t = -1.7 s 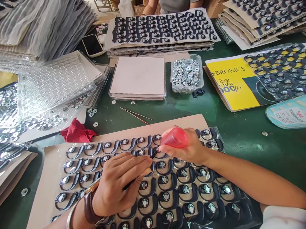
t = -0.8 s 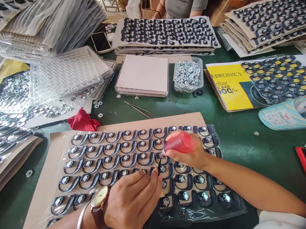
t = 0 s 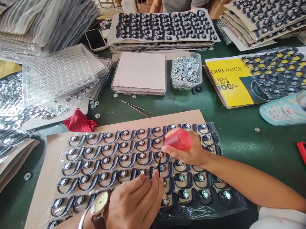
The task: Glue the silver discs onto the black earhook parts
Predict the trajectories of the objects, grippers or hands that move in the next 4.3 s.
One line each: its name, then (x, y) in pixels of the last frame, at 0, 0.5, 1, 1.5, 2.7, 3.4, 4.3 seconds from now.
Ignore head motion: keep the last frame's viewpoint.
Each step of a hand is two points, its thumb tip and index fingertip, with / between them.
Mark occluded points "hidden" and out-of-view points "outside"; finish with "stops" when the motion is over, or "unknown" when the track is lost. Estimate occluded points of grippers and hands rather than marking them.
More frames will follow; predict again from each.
red glue squeeze bottle: (177, 140) (179, 139) (177, 142) (177, 142) (180, 157) (183, 152) (185, 153)
black tweezers: (158, 179) (156, 180) (149, 178) (136, 179) (160, 200) (159, 198) (155, 203)
left hand: (157, 198)/(164, 186) (154, 194)/(161, 182) (146, 181)/(158, 174) (145, 171)/(154, 168) (160, 221)/(166, 205) (159, 216)/(166, 206) (153, 211)/(163, 200)
right hand: (163, 149)/(167, 145) (166, 145)/(169, 148) (164, 151)/(168, 148) (167, 159)/(170, 152) (166, 169)/(168, 163) (170, 160)/(172, 157) (172, 160)/(174, 161)

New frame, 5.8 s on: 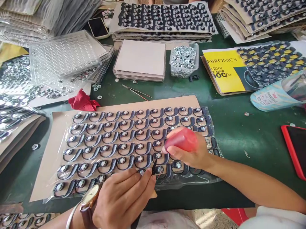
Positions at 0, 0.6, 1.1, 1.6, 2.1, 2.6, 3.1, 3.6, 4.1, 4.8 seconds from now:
red glue squeeze bottle: (181, 141) (175, 144) (175, 142) (179, 141) (176, 146) (185, 136) (190, 155) (180, 170) (182, 166) (184, 161)
black tweezers: (150, 180) (155, 178) (155, 178) (151, 178) (140, 173) (133, 173) (147, 201) (157, 199) stops
left hand: (147, 192)/(154, 181) (153, 192)/(158, 184) (152, 193)/(158, 183) (149, 190)/(156, 180) (142, 173)/(152, 170) (142, 167)/(150, 166) (148, 208)/(156, 195) (157, 214)/(161, 203) (157, 215)/(162, 203) (154, 213)/(160, 200)
right hand: (167, 151)/(170, 147) (161, 155)/(164, 150) (162, 152)/(164, 147) (166, 148)/(169, 149) (164, 157)/(167, 153) (180, 152)/(177, 150) (176, 165)/(176, 154) (165, 185)/(168, 167) (167, 177)/(170, 167) (169, 168)/(172, 167)

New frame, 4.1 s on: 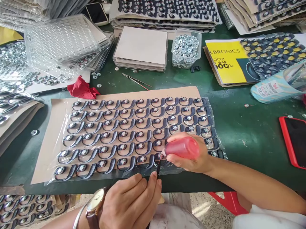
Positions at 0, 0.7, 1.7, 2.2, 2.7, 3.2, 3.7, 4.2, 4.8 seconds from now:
red glue squeeze bottle: (182, 148) (183, 145) (181, 154) (257, 111) (217, 111) (174, 140) (172, 142) (172, 140) (177, 139)
black tweezers: (156, 179) (155, 181) (138, 171) (136, 178) (137, 181) (146, 176) (149, 174) (148, 173) (144, 173)
sheet of black earhook parts on cardboard: (137, 134) (137, 134) (137, 134) (136, 133) (116, 132) stops
left hand: (156, 194)/(161, 184) (153, 192)/(159, 181) (144, 166)/(153, 165) (145, 176)/(154, 173) (133, 189)/(144, 179) (142, 189)/(151, 177) (145, 188)/(152, 178) (143, 188)/(151, 177) (140, 182)/(150, 173)
right hand: (167, 158)/(170, 149) (169, 151)/(171, 151) (166, 164)/(169, 152) (268, 100)/(239, 112) (220, 100)/(208, 115) (159, 152)/(162, 138) (158, 151)/(162, 144) (157, 148)/(163, 145) (162, 145)/(167, 148)

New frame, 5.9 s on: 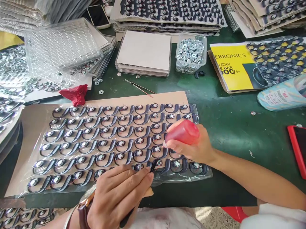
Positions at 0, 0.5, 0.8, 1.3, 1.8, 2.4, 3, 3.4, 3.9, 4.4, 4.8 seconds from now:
red glue squeeze bottle: (182, 134) (174, 141) (176, 138) (176, 134) (179, 135) (176, 139) (209, 118) (232, 123) stops
black tweezers: (144, 183) (152, 171) (152, 171) (152, 170) (150, 170) (138, 164) (134, 168) (136, 189) hidden hidden hidden
left hand: (141, 187)/(153, 178) (148, 183)/(154, 175) (150, 181)/(155, 174) (149, 181)/(155, 173) (146, 183)/(155, 172) (140, 162)/(150, 160) (139, 166)/(148, 163) (138, 194)/(148, 188) (149, 173)/(151, 155) (151, 170)/(154, 152) (151, 169)/(154, 152)
right hand: (167, 145)/(172, 141) (159, 151)/(164, 144) (162, 146)/(166, 144) (162, 141)/(166, 142) (164, 141)/(169, 144) (162, 147)/(166, 145) (209, 120)/(203, 110) (199, 152)/(187, 144) (183, 157)/(176, 148) (178, 157)/(168, 149) (178, 153)/(168, 148)

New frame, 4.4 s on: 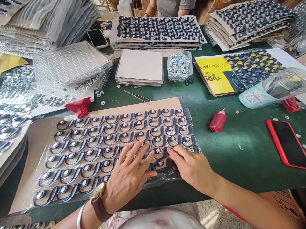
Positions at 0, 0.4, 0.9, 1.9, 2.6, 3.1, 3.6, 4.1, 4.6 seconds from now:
red glue squeeze bottle: (218, 122) (218, 122) (218, 122) (216, 121) (162, 87) (159, 95) (160, 95) stops
black tweezers: hidden hidden hidden (118, 132) (145, 119) (150, 120) stops
left hand: (154, 170)/(156, 154) (154, 170)/(156, 153) (153, 169)/(155, 153) (132, 137)/(136, 132) (148, 121)/(151, 115) (151, 126)/(155, 119) (151, 125)/(155, 119) (150, 127)/(155, 119) (149, 126)/(155, 120)
right hand: (178, 156)/(168, 150) (177, 153)/(168, 150) (177, 145)/(167, 146) (236, 124)/(211, 116) (154, 84)/(156, 92) (149, 99)/(153, 99) (151, 100)/(154, 99) (152, 98)/(156, 98) (152, 96)/(156, 97)

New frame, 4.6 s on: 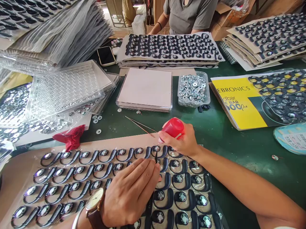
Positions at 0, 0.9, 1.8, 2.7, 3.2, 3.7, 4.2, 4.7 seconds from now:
red glue squeeze bottle: (172, 130) (176, 131) (172, 131) (172, 152) (175, 149) (173, 147) (176, 148) (174, 152)
black tweezers: (154, 171) (144, 174) (132, 161) (154, 188) (154, 187) (154, 187) (148, 190) (133, 180)
left hand: (152, 184)/(161, 172) (147, 171)/(157, 163) (144, 158)/(150, 156) (149, 209)/(159, 192) (149, 210)/(160, 192) (150, 206)/(160, 190) (149, 198)/(158, 186) (142, 176)/(149, 174)
right hand: (159, 135)/(164, 133) (162, 135)/(168, 138) (157, 144)/(165, 141) (158, 164)/(163, 155) (160, 156)/(166, 153) (159, 154)/(165, 151) (162, 153)/(167, 154) (158, 164)/(164, 155)

